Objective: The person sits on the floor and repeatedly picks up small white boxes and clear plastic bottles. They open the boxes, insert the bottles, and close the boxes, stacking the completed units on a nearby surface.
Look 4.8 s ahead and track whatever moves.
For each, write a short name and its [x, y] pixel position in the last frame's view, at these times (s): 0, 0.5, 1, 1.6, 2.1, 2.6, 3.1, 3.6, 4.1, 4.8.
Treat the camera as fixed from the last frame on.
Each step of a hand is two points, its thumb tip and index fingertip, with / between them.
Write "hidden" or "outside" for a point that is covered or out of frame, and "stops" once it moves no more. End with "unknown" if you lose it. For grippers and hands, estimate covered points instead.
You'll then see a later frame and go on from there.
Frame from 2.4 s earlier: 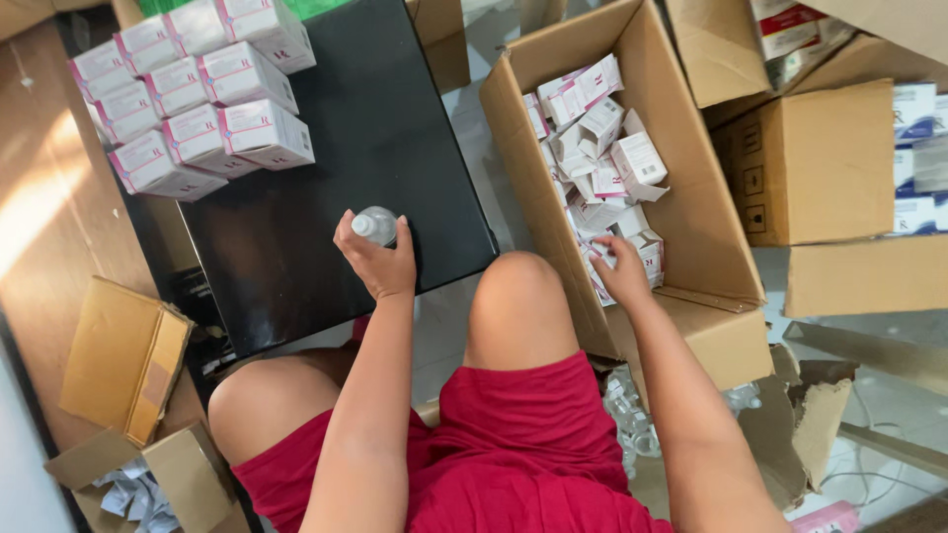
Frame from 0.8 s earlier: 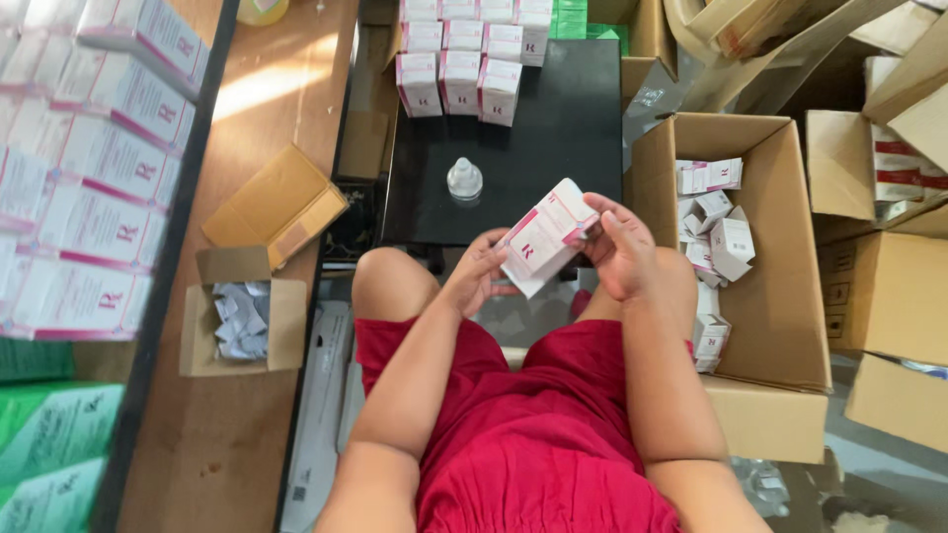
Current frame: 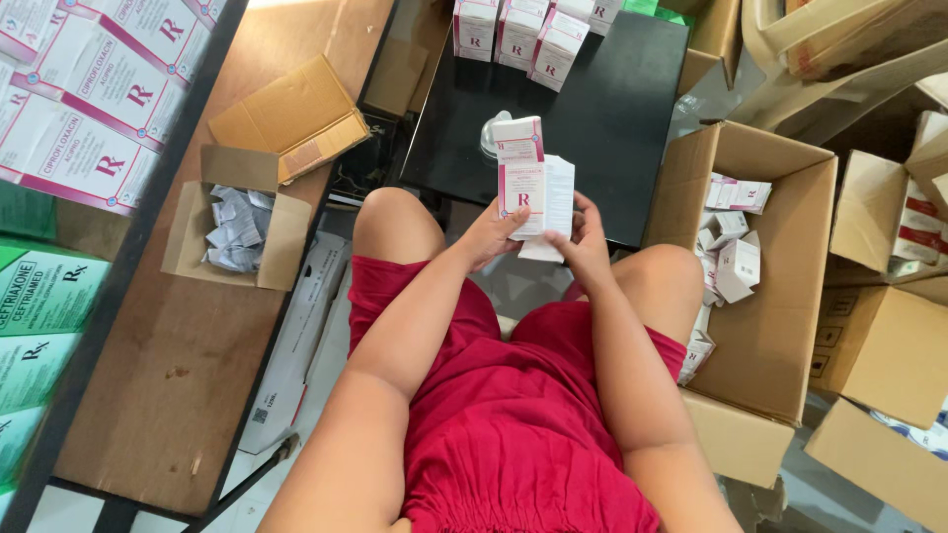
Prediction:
clear plastic bottle: [493, 135] [493, 135] [493, 135] [493, 135] [493, 135] [493, 135] [493, 135] [493, 135] [493, 135] [543, 104]
small white and pink medicine box: [530, 190] [530, 188] [517, 169] [519, 174] [527, 181] [527, 181] [568, 221] [595, 169] [574, 181] [539, 184]
left hand: [527, 208]/[531, 195] [532, 204]/[527, 189] [532, 201]/[524, 180] [534, 200]/[530, 181] [541, 209]/[528, 185] [544, 211]/[537, 188] [553, 246]/[538, 197] [532, 222]/[518, 167] [508, 154]/[517, 98] [534, 119]/[518, 91]
right hand: [547, 232]/[570, 192] [531, 239]/[572, 195] [543, 230]/[566, 209] [550, 226]/[568, 214] [558, 223]/[569, 220] [553, 223]/[574, 220] [556, 226]/[555, 213] [577, 191]/[612, 170] [583, 195]/[613, 158] [550, 176]/[567, 158]

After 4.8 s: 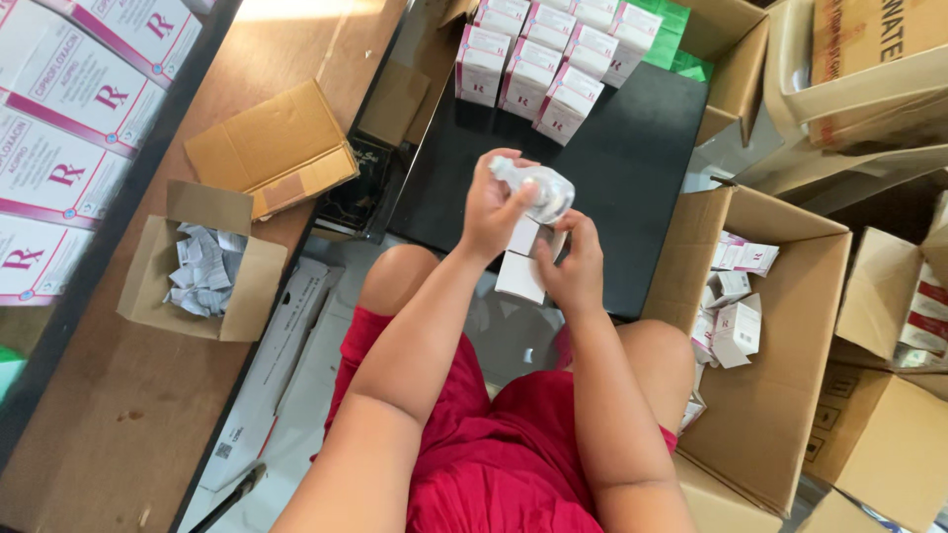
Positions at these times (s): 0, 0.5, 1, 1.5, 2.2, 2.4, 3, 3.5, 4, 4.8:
clear plastic bottle: [539, 190] [550, 223] [538, 241] [533, 257] [528, 250] hidden hidden hidden hidden hidden
small white and pink medicine box: [530, 252] [530, 270] [529, 258] [530, 262] [542, 248] [538, 250] [545, 243] [542, 254] [545, 266] [557, 259]
left hand: [529, 188]/[515, 156] [561, 242]/[561, 189] [541, 268]/[531, 212] [529, 273]/[508, 221] [535, 271]/[515, 215] [541, 281]/[535, 239] [545, 259]/[536, 234] [547, 264]/[536, 224] [540, 250]/[543, 239] [552, 236]/[546, 230]
right hand: [542, 244]/[561, 228] [535, 241]/[570, 202] [528, 248]/[558, 216] [524, 259]/[552, 225] [596, 230]/[589, 216] [565, 242]/[560, 231] [533, 284]/[562, 235] [561, 251]/[565, 238] [562, 253]/[562, 244] [559, 260]/[577, 240]

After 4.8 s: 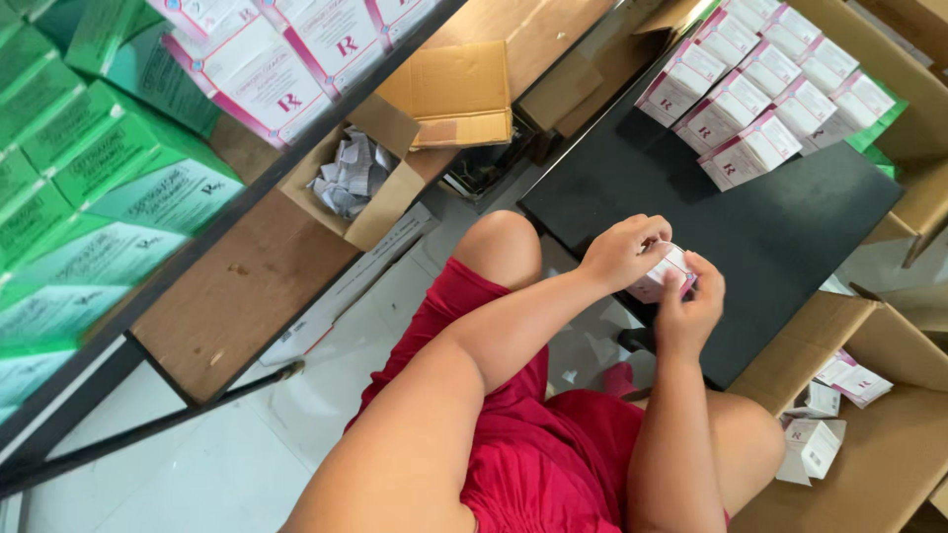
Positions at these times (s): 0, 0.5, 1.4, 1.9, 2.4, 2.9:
small white and pink medicine box: [662, 274] [755, 220] [763, 158] stops
left hand: [665, 249]/[660, 243] [668, 240]/[664, 220] [655, 255]/[659, 237] [722, 402]/[733, 394] [752, 518]/[755, 505] [755, 521]/[756, 509]
right hand: [664, 275]/[688, 261] [741, 235]/[796, 213] [800, 461]/[814, 450] outside outside outside

